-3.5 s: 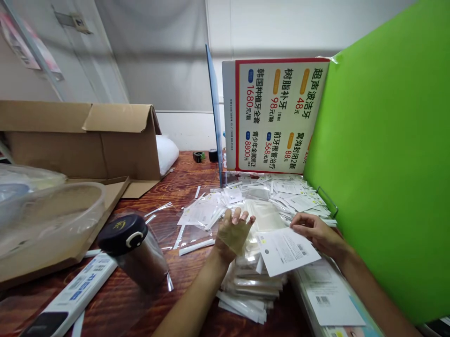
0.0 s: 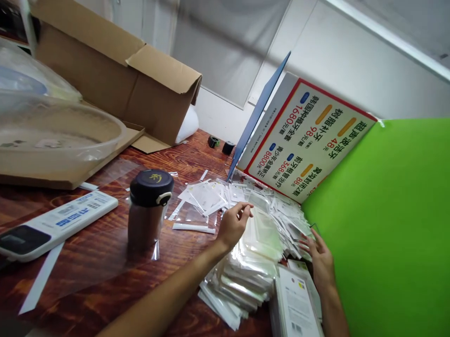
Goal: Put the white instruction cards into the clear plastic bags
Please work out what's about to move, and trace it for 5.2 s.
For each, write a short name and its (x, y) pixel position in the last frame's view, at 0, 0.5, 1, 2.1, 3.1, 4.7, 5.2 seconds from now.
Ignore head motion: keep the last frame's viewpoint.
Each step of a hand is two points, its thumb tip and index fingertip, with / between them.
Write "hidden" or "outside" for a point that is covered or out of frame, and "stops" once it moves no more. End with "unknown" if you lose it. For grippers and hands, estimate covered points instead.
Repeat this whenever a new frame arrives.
stack of clear plastic bags: (253, 245) (248, 244) (249, 244) (251, 250) (252, 244) (250, 240) (301, 218)
left hand: (251, 208)/(255, 209) (236, 208)/(241, 209) (236, 209)/(241, 208) (239, 209)/(243, 211) (241, 208)/(236, 204) (250, 223)/(248, 204) (235, 205)/(238, 200)
right hand: (310, 236)/(309, 226) (267, 217)/(261, 206) (267, 216)/(260, 214) (309, 212)/(310, 208) (278, 228)/(274, 233) (254, 233)/(251, 231) (304, 219)/(303, 216)

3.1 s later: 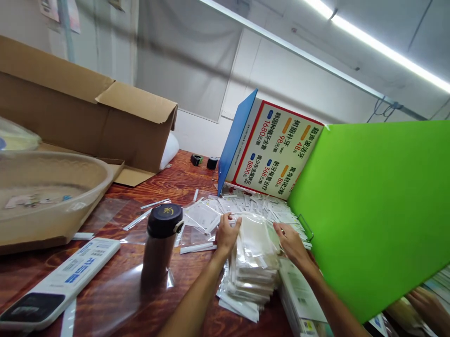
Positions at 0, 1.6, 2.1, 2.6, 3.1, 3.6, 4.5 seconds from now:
stack of clear plastic bags: (255, 245) (253, 242) (288, 213) (326, 237) (310, 198) (261, 248) (255, 251)
left hand: (239, 217)/(233, 214) (250, 228)/(244, 212) (233, 216)/(234, 211) (233, 215)/(232, 214) (313, 233)/(305, 204) (267, 247)/(271, 234) (251, 228)/(242, 226)
right hand: (272, 226)/(270, 231) (254, 235)/(252, 234) (290, 213)/(289, 210) (328, 237)/(325, 233) (319, 232)/(325, 210) (279, 234)/(271, 220) (319, 270)/(318, 279)

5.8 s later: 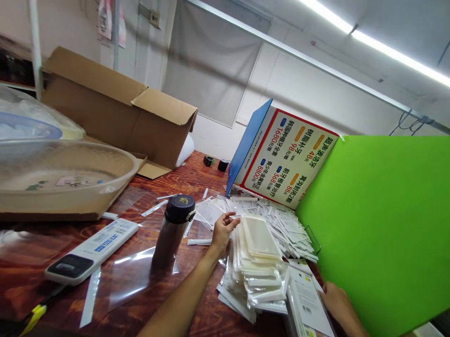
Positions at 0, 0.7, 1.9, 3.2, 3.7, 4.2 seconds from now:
right hand: (317, 284)/(317, 293) (321, 278)/(323, 282) (330, 280)/(327, 285) unknown

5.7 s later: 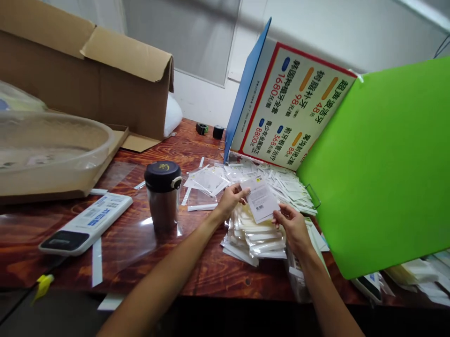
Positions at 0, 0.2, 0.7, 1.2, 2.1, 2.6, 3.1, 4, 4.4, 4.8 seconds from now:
white instruction card: (261, 198) (260, 195) (254, 184) (255, 187) (266, 197) hidden hidden hidden hidden hidden
white instruction card: hidden hidden hidden (271, 199) (293, 224) (305, 238) (305, 238) (315, 227) (306, 223) (296, 235)
left hand: (252, 189)/(250, 190) (253, 190)/(252, 192) (237, 179)/(235, 181) (241, 182)/(236, 182) (258, 196)/(257, 196) (250, 185)/(249, 189) (247, 192)/(242, 193) (245, 186)/(235, 183) (249, 187)/(238, 178) (245, 181)/(242, 175)
right hand: (271, 210)/(273, 206) (275, 210)/(278, 212) (286, 205)/(286, 206) (283, 201)/(285, 209) (275, 213)/(278, 190) unknown

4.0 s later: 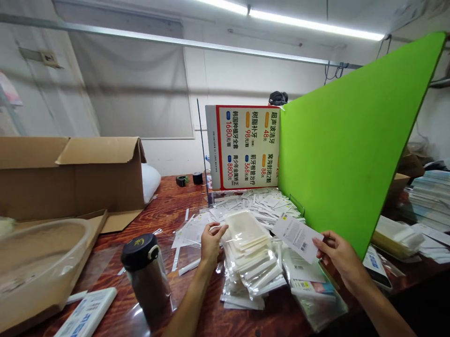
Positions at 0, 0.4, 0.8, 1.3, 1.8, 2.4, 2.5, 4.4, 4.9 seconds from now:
white instruction card: (298, 237) (284, 238) (280, 253) (288, 290) (281, 288) (266, 275) (268, 274) (274, 193) hidden
left hand: (227, 224)/(220, 224) (229, 224)/(220, 218) (222, 221)/(219, 215) (234, 226)/(234, 229) (237, 228)/(232, 220) (237, 228)/(227, 222) (238, 228)/(228, 222) (234, 231)/(228, 225) (226, 227)/(227, 218)
right hand: (309, 237)/(314, 239) (302, 232)/(301, 228) (300, 246)/(296, 242) (303, 270)/(301, 269) (299, 271)/(296, 269) (283, 260)/(283, 261) (284, 259)/(284, 260) (284, 200)/(284, 198) (316, 251)/(317, 253)

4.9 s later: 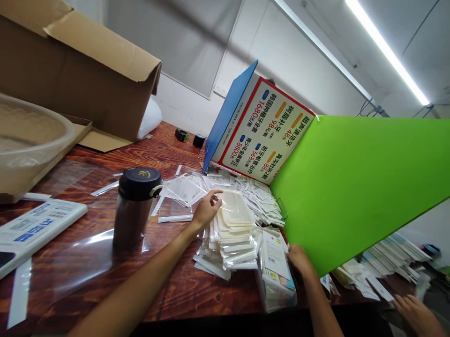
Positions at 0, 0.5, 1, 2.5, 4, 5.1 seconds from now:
white instruction card: hidden (283, 234) (284, 226) (272, 268) (251, 255) (247, 234)
left hand: (220, 201)/(223, 193) (225, 202)/(226, 199) (230, 203)/(230, 194) (222, 213)/(227, 220) (230, 201)/(224, 197) (240, 210)/(242, 217)
right hand: (285, 255)/(286, 256) (294, 241)/(295, 243) (296, 226)/(299, 226) (283, 257)/(282, 255) (265, 247)/(265, 241) (255, 250)/(264, 232)

